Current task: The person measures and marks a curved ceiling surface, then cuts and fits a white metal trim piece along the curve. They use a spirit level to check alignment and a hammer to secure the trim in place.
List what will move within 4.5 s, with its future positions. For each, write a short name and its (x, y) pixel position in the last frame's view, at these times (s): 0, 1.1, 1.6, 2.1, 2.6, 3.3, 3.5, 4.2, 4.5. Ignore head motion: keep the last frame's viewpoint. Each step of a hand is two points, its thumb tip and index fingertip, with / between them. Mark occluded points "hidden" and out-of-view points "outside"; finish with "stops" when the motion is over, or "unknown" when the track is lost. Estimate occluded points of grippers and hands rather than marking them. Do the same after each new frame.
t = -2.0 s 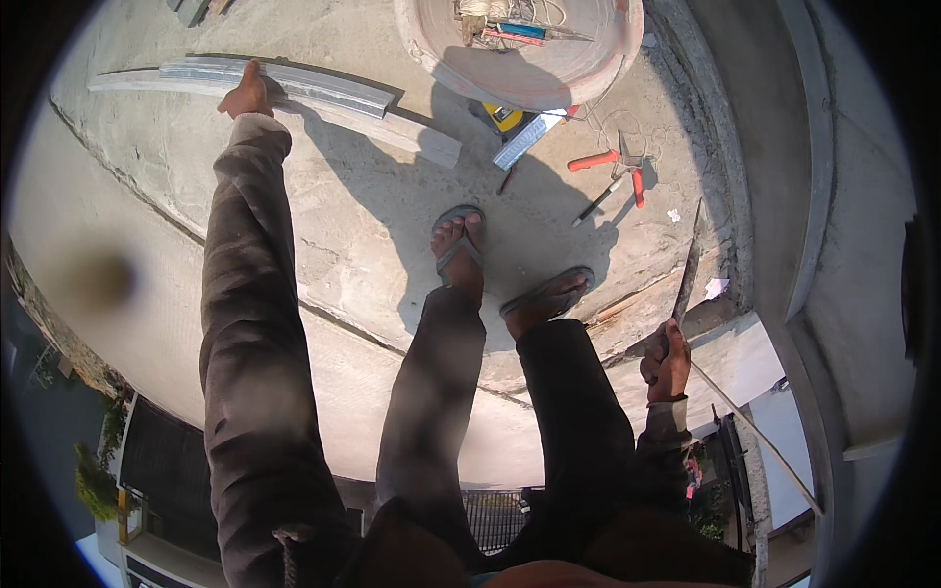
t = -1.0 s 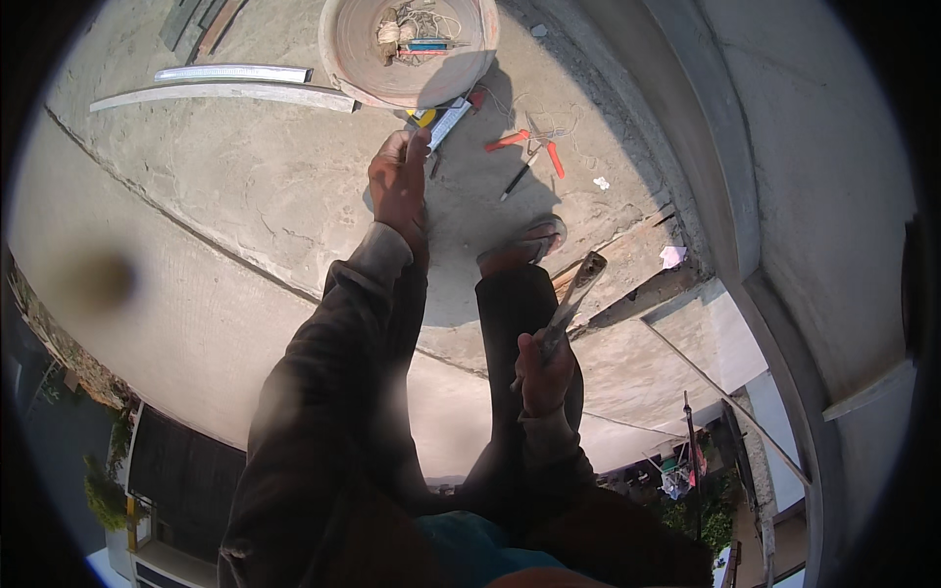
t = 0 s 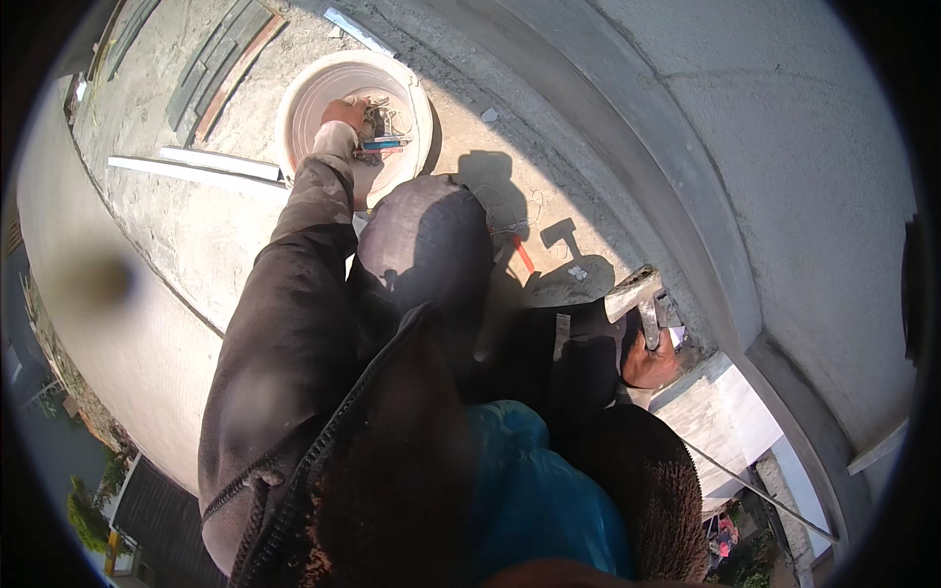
hatchet-style hammer with dark handle: (643, 304) (660, 293) (657, 300) (675, 312) (832, 473) hidden hidden hidden hidden
right hand: (640, 327)/(653, 328) (640, 311)/(635, 306) (637, 318)/(633, 310) (655, 328)/(650, 320) (800, 483)/(816, 458) unknown

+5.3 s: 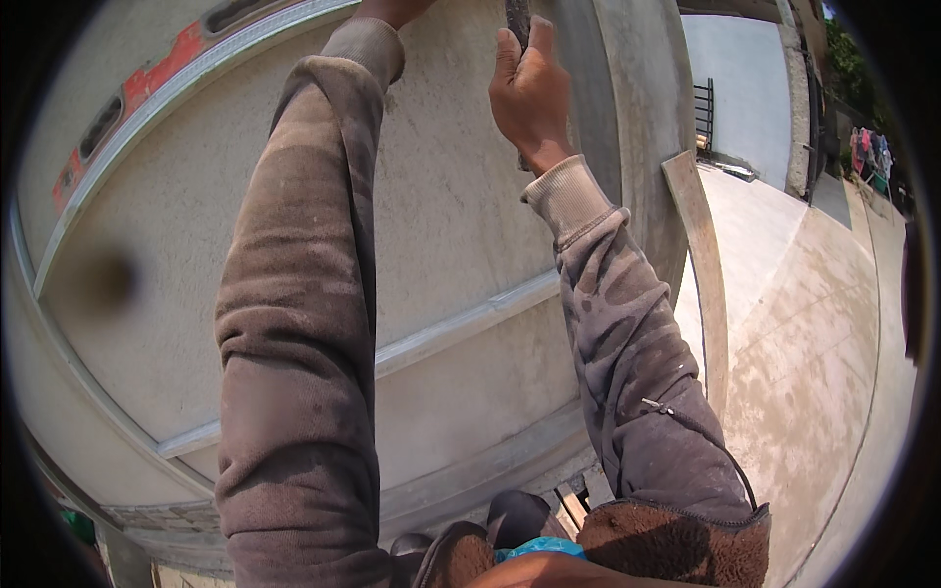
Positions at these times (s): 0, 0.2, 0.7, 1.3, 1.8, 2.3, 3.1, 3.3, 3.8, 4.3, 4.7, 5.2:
hatchet-style hammer with dark handle: (518, 18) (508, 16) (517, 18) (540, 17) (501, 20) (508, 17) (549, 9) (511, 17) (501, 11) (503, 16) (605, 183) (530, 521)
left hand: outside outside outside outside outside outside outside outside outside outside (477, 36)/outside outside
right hand: (500, 38)/(519, 31) (494, 39)/(515, 31) (491, 37)/(519, 23) (505, 32)/(527, 20) (496, 41)/(517, 32) (495, 33)/(518, 27) (503, 25)/(528, 19) (498, 28)/(520, 25) (496, 29)/(522, 21) (497, 43)/(522, 33) (573, 240)/(565, 228) (523, 537)/(531, 532)

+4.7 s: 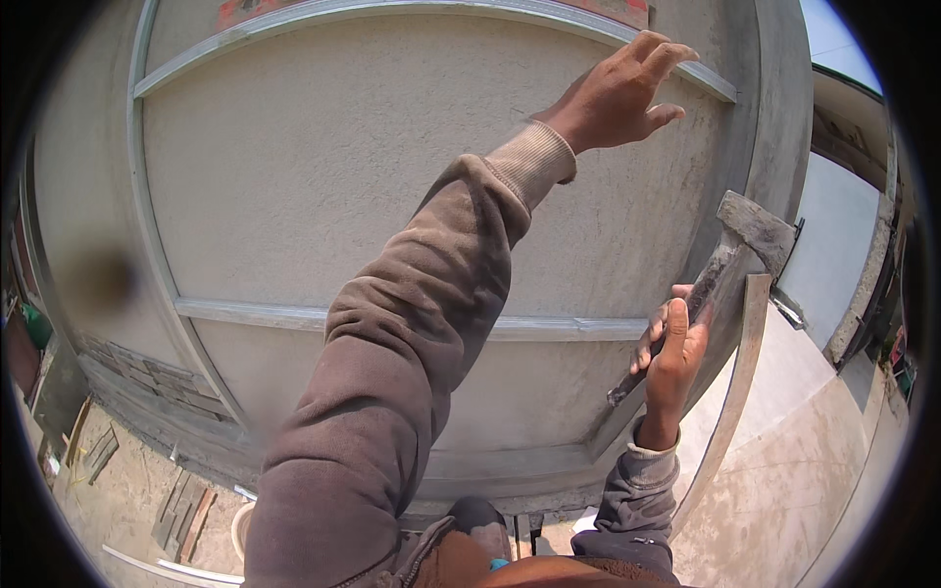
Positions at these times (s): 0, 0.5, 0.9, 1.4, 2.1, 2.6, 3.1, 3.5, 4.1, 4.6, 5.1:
hatchet-style hammer with dark handle: (720, 268) (491, 532) (493, 534) (493, 536) (469, 532) (465, 520) (448, 428) (422, 331) (343, 106) (245, 49) (227, 52)
small steel nails: hidden hidden hidden hidden hidden (186, 410) (187, 180) (191, 69) hidden hidden hidden
left hand: (683, 115)/(682, 74) (262, 540)/(265, 541) (267, 545)/(262, 542) (297, 542)/(296, 540) (281, 540)/(265, 533) (187, 412)/(183, 406) (193, 180)/(191, 167) (204, 53)/(207, 44) (247, 16)/(257, 10) stops
right hand: (685, 298)/(676, 287) (478, 544)/(486, 543) (482, 548)/(498, 550) (482, 549)/(493, 549) (459, 546)/(467, 539) (457, 535)/(469, 537) (432, 438)/(442, 445) (397, 383)/(407, 351) (344, 181)/(357, 119) (258, 64)/(242, 9) (238, 51)/(205, 2)

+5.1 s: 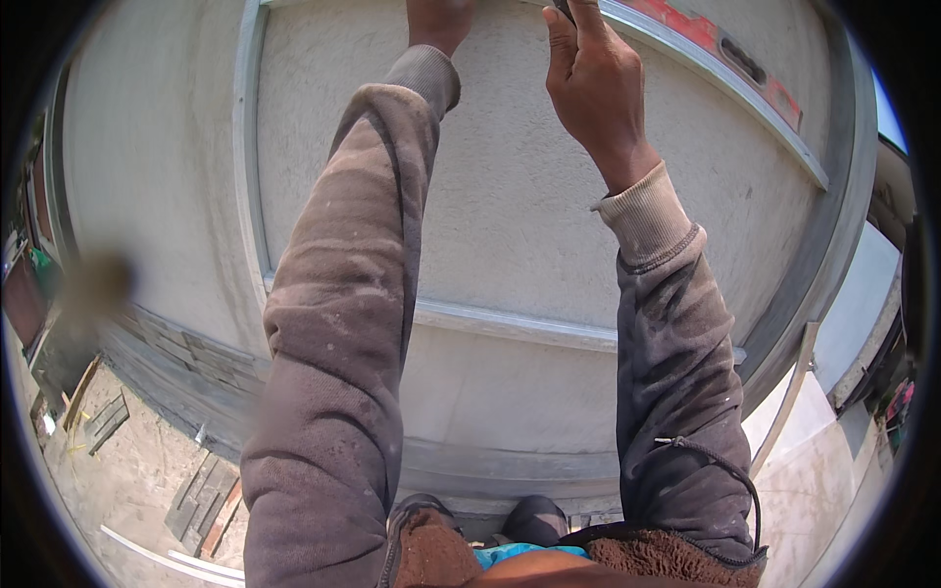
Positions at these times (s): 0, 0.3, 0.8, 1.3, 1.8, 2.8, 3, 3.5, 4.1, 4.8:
hatchet-style hammer with dark handle: (563, 9) (549, 9) (556, 10) (541, 9) (537, 14) (538, 14) (547, 10) (545, 6) (533, 10) (543, 13)
right hand: (560, 14)/outside (557, 27)/outside (548, 12)/outside (551, 35)/outside (545, 37)/outside (557, 38)/outside (551, 26)/outside (546, 33)/outside (555, 33)/outside (546, 40)/outside

